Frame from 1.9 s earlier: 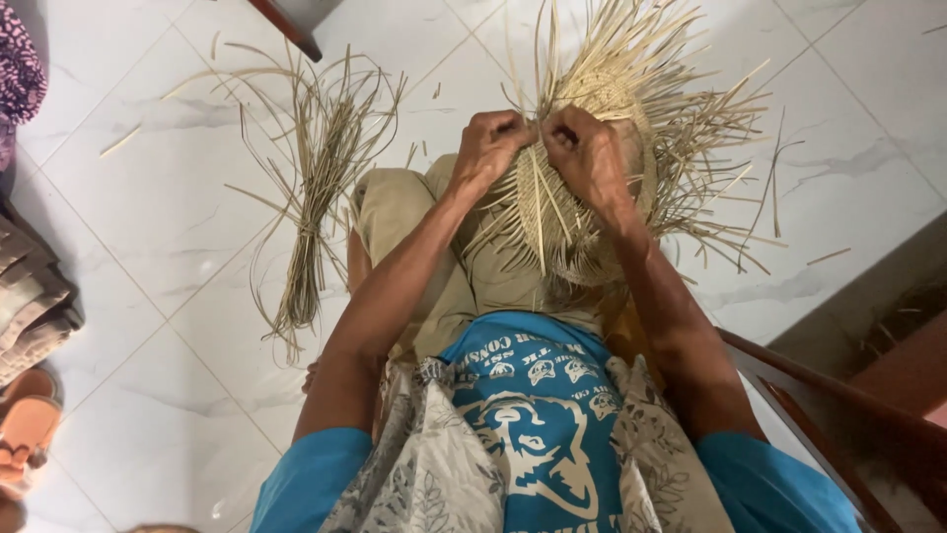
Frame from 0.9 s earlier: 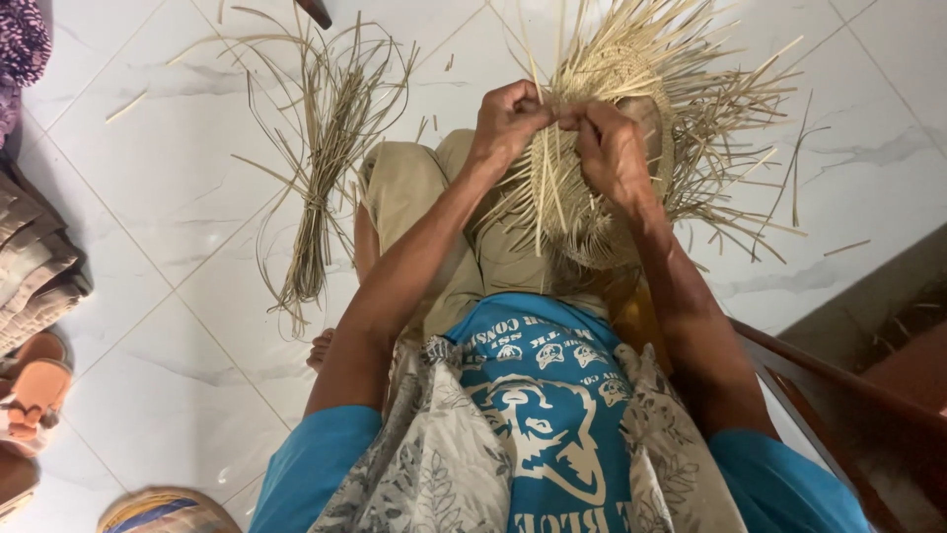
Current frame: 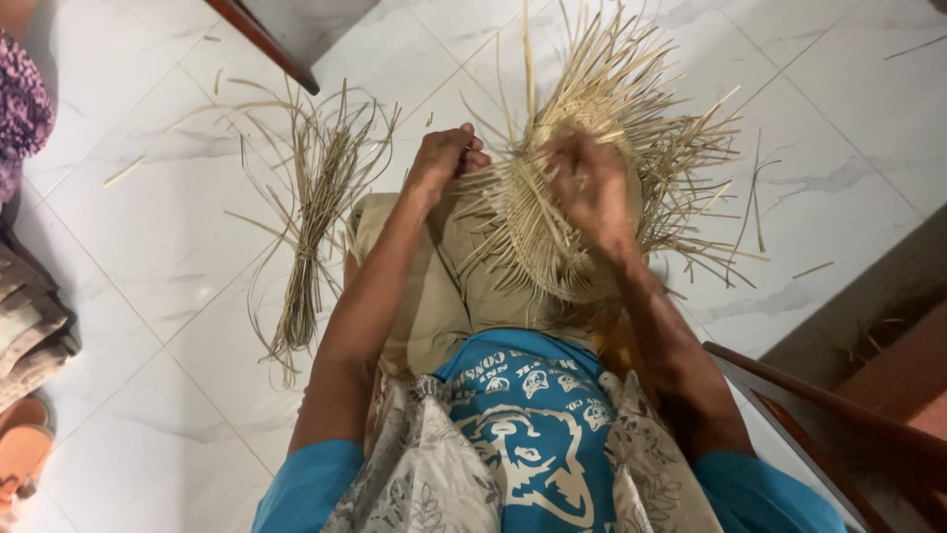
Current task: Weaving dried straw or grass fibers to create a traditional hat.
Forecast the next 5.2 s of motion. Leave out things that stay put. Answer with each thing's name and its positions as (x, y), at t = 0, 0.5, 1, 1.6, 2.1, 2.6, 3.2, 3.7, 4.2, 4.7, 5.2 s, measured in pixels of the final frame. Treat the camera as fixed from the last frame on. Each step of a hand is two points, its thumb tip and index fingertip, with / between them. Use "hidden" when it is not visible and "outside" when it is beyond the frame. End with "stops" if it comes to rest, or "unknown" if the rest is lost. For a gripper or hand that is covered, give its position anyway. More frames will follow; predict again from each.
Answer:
partly woven straw hat on wooden form: (574, 185) (578, 190) (588, 179) (577, 188) (553, 188) (547, 181) stops
left hand: (470, 129)/(482, 151) (507, 183)/(515, 177) (543, 229)/(542, 204) (472, 231)/(475, 213) (477, 216)/(472, 220) (481, 214)/(476, 215) (471, 209)/(480, 205) (477, 209)/(478, 211) (476, 210)/(482, 215) (473, 207)/(477, 201) (478, 204)/(482, 208)
right hand: (569, 168)/(563, 138) (630, 153)/(641, 129) (601, 165)/(624, 143) outside (525, 184)/(509, 201) (496, 207)/(486, 208) (490, 224)/(499, 219) (497, 200)/(496, 195) (491, 227)/(483, 209) (480, 194)/(481, 185) (488, 205)/(489, 200)

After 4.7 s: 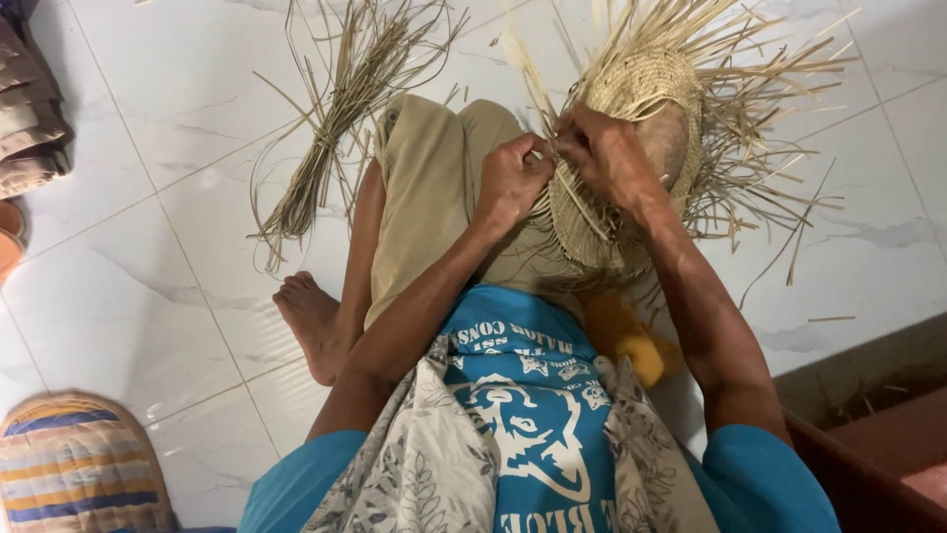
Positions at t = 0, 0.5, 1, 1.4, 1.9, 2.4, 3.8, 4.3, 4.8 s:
right hand: (558, 151)/(562, 142) (565, 167)/(564, 161) (568, 168)/(564, 155) (577, 185)/(570, 184) (575, 167)/(572, 149) (561, 178)/(572, 177) (562, 156)/(562, 155) (568, 163)/(562, 168) (562, 140)/(565, 134)

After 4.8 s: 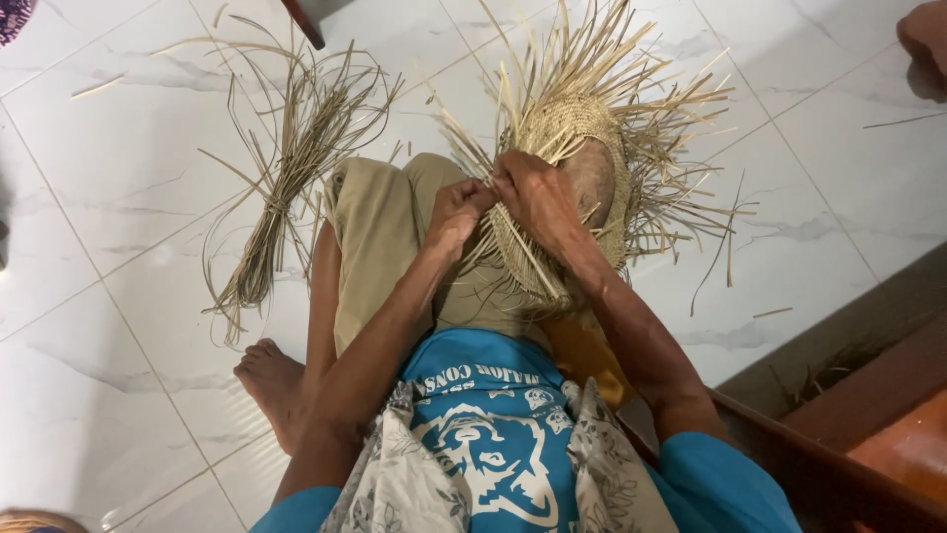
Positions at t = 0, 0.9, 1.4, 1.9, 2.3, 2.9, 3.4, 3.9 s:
left hand: (491, 196)/(495, 198) (504, 191)/(502, 187) (494, 170)/(489, 183) (486, 194)/(479, 199) (482, 191)/(486, 195) (492, 193)/(489, 196) (484, 192)/(486, 203) (482, 194)/(488, 190)
right hand: (498, 178)/(500, 173) (521, 190)/(498, 181) (507, 193)/(505, 185) (502, 196)/(508, 197) (500, 202)/(509, 198) (508, 173)/(511, 170) (501, 195)/(498, 177) (487, 179)/(494, 179)

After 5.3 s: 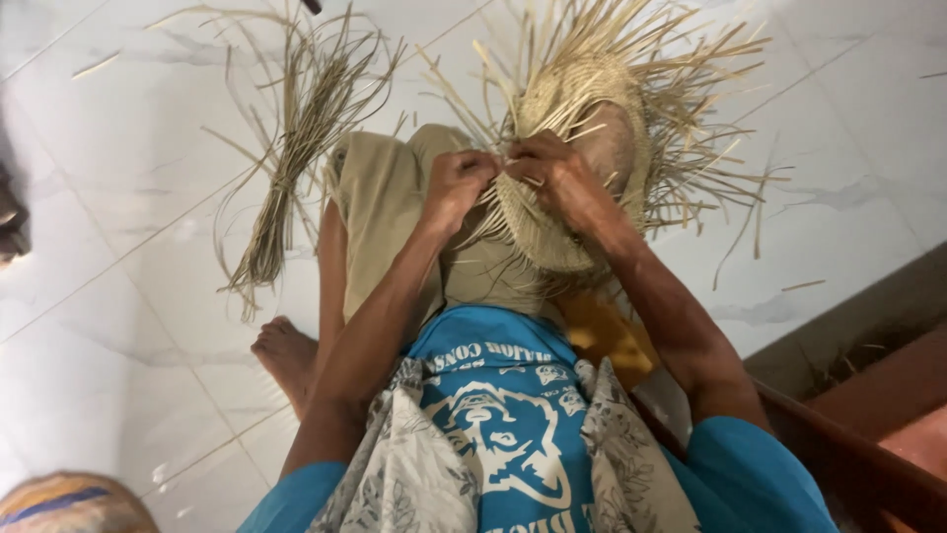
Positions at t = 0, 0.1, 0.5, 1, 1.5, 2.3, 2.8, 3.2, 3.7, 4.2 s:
right hand: (511, 183)/(512, 175) (511, 182)/(514, 174) (509, 112)/(502, 107) (507, 161)/(506, 153) (526, 181)/(511, 181) (512, 166)/(508, 175) (508, 170)/(514, 171) (519, 160)/(529, 154) (510, 164)/(501, 162) (498, 160)/(496, 163)

